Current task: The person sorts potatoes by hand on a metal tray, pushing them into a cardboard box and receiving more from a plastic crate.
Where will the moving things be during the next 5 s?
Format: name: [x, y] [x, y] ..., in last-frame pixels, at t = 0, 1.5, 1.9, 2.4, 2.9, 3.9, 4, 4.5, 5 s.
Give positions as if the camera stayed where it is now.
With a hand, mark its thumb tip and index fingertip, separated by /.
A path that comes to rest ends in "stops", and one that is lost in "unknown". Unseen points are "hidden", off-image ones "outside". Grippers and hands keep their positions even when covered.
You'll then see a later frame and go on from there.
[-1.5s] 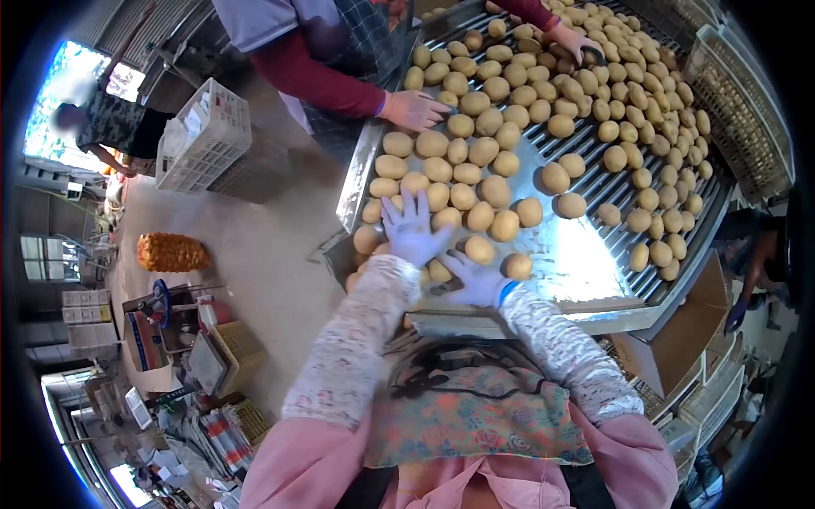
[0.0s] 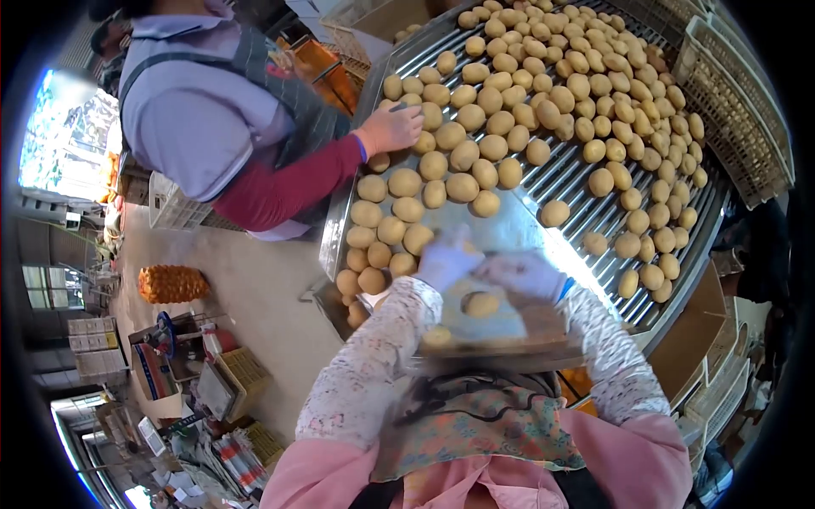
green sack on metal frame: hidden hidden hidden [347, 467] [347, 467] [344, 423] [344, 403] [351, 324] [351, 323]
left hand: [475, 253]/[464, 226] [468, 282]/[458, 248] [392, 354]/[388, 331] [360, 369]/[363, 371] [390, 439]/[390, 439] [353, 395]/[353, 394] [351, 364]/[352, 362] [334, 277]/[325, 262] [405, 373]/[401, 372]
right hand: [492, 282]/[482, 269] [574, 343]/[602, 304] [485, 327]/[471, 286] [390, 332]/[361, 307] [399, 310]/[378, 290] [386, 312]/[369, 306] [386, 316]/[369, 310] [379, 313]/[367, 308] [388, 314]/[368, 304]

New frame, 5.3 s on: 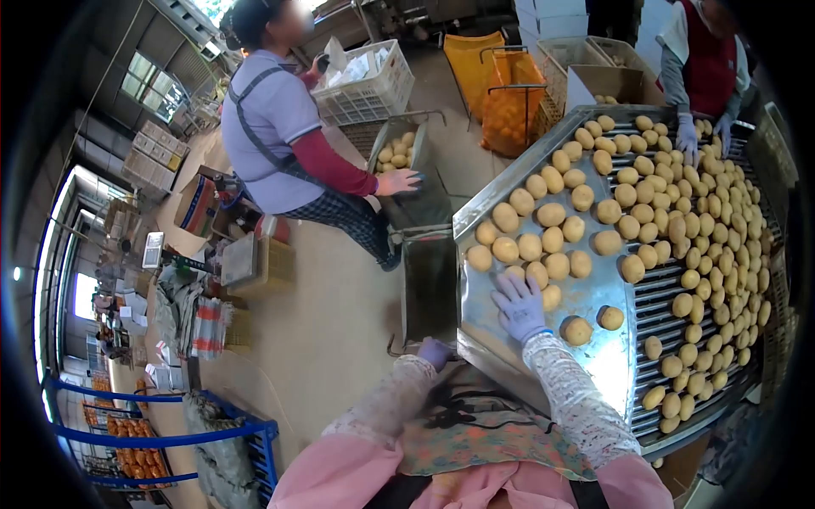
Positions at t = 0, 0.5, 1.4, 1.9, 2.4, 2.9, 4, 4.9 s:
green sack on metal frame: [429, 290] [432, 296] [443, 274] stops
large tan potato: hidden hidden hidden hidden hidden [601, 327] [571, 329] [542, 494]
left hand: [449, 356]/[448, 358] [449, 345]/[449, 337] [500, 257]/[486, 234] [502, 262]/[486, 236] [509, 278]/[501, 254] [507, 285]/[509, 249] [551, 285]/[547, 250] [604, 389]/[634, 365]
right hand: [504, 312]/[496, 294] [545, 371]/[550, 354] [665, 386]/[686, 385] [652, 392]/[673, 384] [589, 389]/[619, 374] [582, 341]/[617, 322] [557, 343]/[575, 316] [567, 497]/[572, 488]

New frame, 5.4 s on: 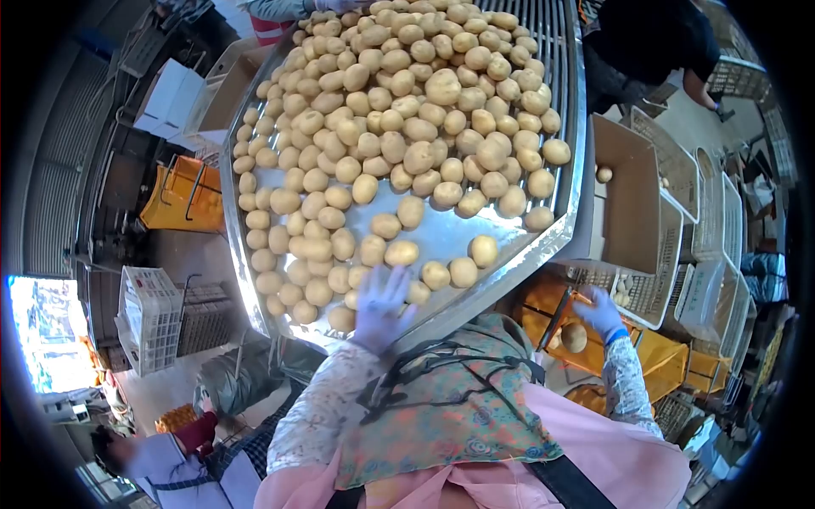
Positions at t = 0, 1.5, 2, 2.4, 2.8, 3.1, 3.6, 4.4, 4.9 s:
round tan potato: [447, 195] [474, 163] [563, 337] hidden hidden hidden hidden hidden hidden
round tan potato: [539, 219] [539, 219] [539, 219] [542, 179] [540, 223] [567, 337] hidden hidden hidden
oval tan potato: hidden hidden [497, 233] [497, 233] [497, 233] [497, 233] [497, 233] [520, 261] hidden
left hand: [417, 308]/[409, 273] [460, 183]/[444, 153] [388, 295]/[375, 265] [417, 321]/[401, 290] [365, 314]/[353, 293] [386, 238]/[361, 220] [461, 318]/[462, 284] [325, 301]/[296, 286] [424, 306]/[414, 275]
right hand: [572, 302]/[575, 291] [574, 309]/[582, 291] [570, 307]/[571, 296] [490, 182]/[497, 154] [525, 248]/[524, 212] [563, 317]/[563, 299] [540, 297]/[535, 293] [519, 280]/[514, 245] [479, 280]/[469, 247]

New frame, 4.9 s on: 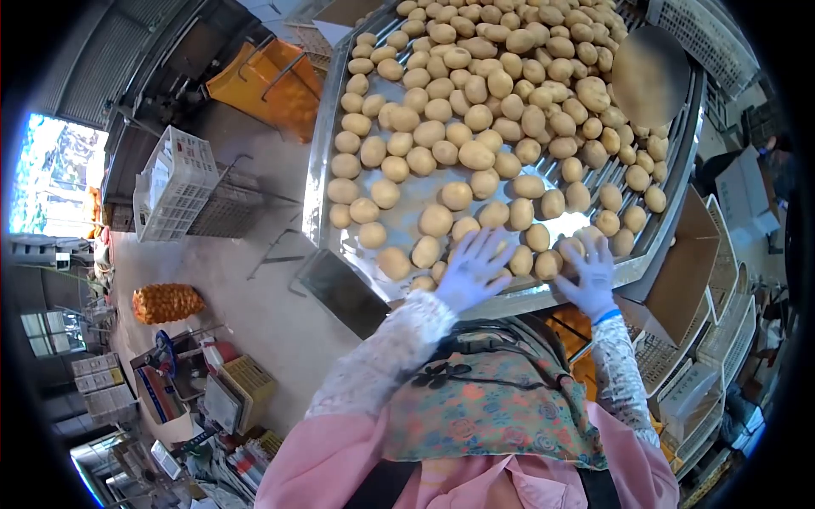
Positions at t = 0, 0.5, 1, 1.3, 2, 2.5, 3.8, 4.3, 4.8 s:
brownish potato: hidden hidden hidden hidden hidden hidden [572, 144] [595, 166] [607, 372]
yellow potato: hidden hidden hidden hidden hidden hidden [565, 121] [573, 105] [636, 347]
left hand: [508, 279]/[513, 246] [419, 236]/[404, 209] [463, 201]/[437, 167] [490, 253]/[491, 219] [597, 293]/[612, 266] [482, 238]/[473, 202] [558, 202]/[560, 174] [574, 124]/[587, 115] [619, 342]/[632, 322]
right hand: [561, 278]/[567, 244] [458, 307]/[439, 288] [555, 131]/[555, 109] [532, 187]/[533, 166] [614, 269]/[607, 248] [569, 242]/[580, 221] [576, 157]/[576, 132] [589, 181]/[596, 153] [627, 356]/[620, 333]

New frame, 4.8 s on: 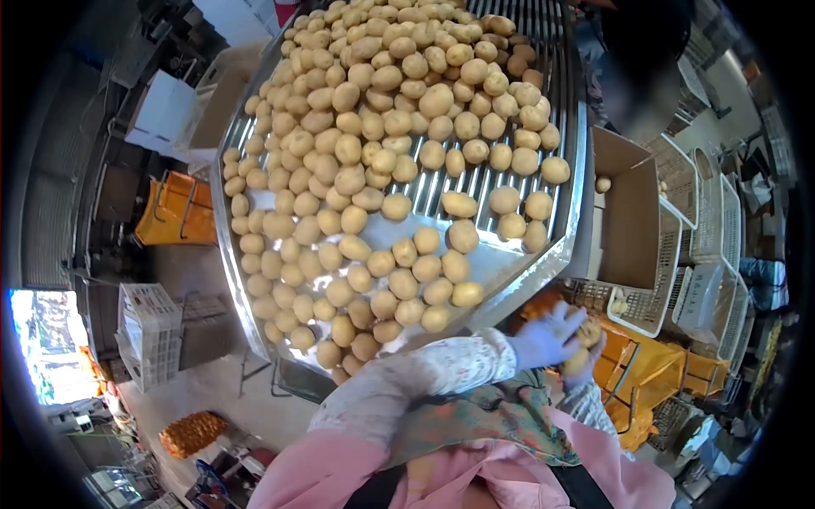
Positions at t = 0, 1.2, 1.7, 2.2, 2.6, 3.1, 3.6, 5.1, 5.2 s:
small round potato: [396, 206] [396, 206] [464, 176] [609, 287] [732, 195] hidden hidden hidden hidden
round tan potato: hidden hidden hidden hidden hidden hidden [447, 298] [499, 299] [553, 278]
left hand: [566, 337]/[574, 312] [416, 304]/[410, 275] [484, 189]/[472, 173] [399, 347]/[398, 319] [385, 306]/[353, 289] [354, 375]/[344, 351] [381, 362]/[363, 334] [491, 321]/[480, 278] [459, 338]/[453, 304]
right hand: [591, 337]/[574, 318] [547, 296]/[540, 279] [540, 319]/[537, 300] [615, 258]/[606, 262] [724, 204]/[733, 200] [427, 326]/[406, 296] [434, 289]/[427, 278] [507, 280]/[499, 262] [558, 268]/[557, 251]

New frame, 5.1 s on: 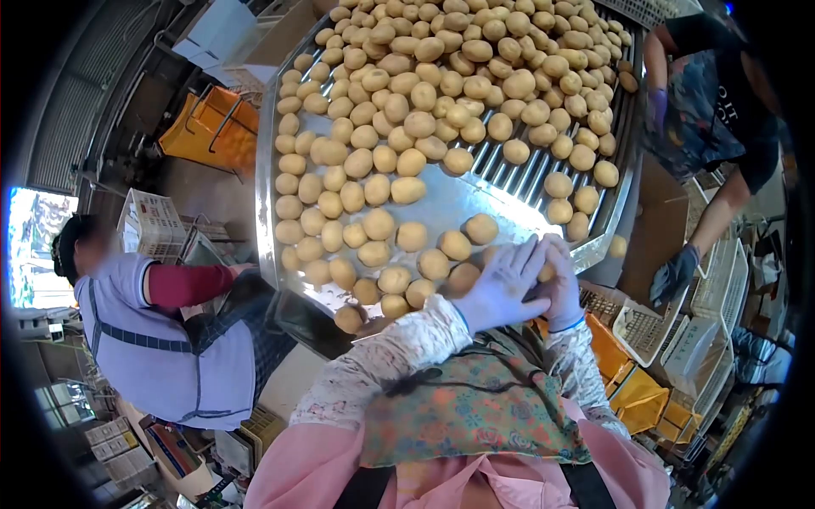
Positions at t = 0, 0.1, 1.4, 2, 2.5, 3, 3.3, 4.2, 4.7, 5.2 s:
round tan potato: [545, 270] [596, 264] hidden hidden hidden hidden hidden hidden hidden hidden
oblong tan potato: hidden hidden hidden hidden hidden hidden [456, 160] [461, 162] [648, 253] hidden
left hand: [535, 288]/[536, 242] [496, 302]/[501, 265] [406, 237]/[388, 216] [405, 239]/[383, 219] [357, 275]/[336, 251] [362, 293]/[349, 267] [386, 243]/[351, 221] [442, 301]/[445, 266] [347, 229]/[317, 213] [387, 298]/[377, 266]
right hand: [559, 252]/[551, 236] [603, 255]/[603, 241] [474, 276]/[474, 241] [565, 306]/[568, 285] [407, 278]/[398, 252] [388, 205]/[388, 176] [419, 240]/[417, 210] [455, 180]/[456, 148] [631, 251]/[655, 240] [480, 278]/[476, 240]

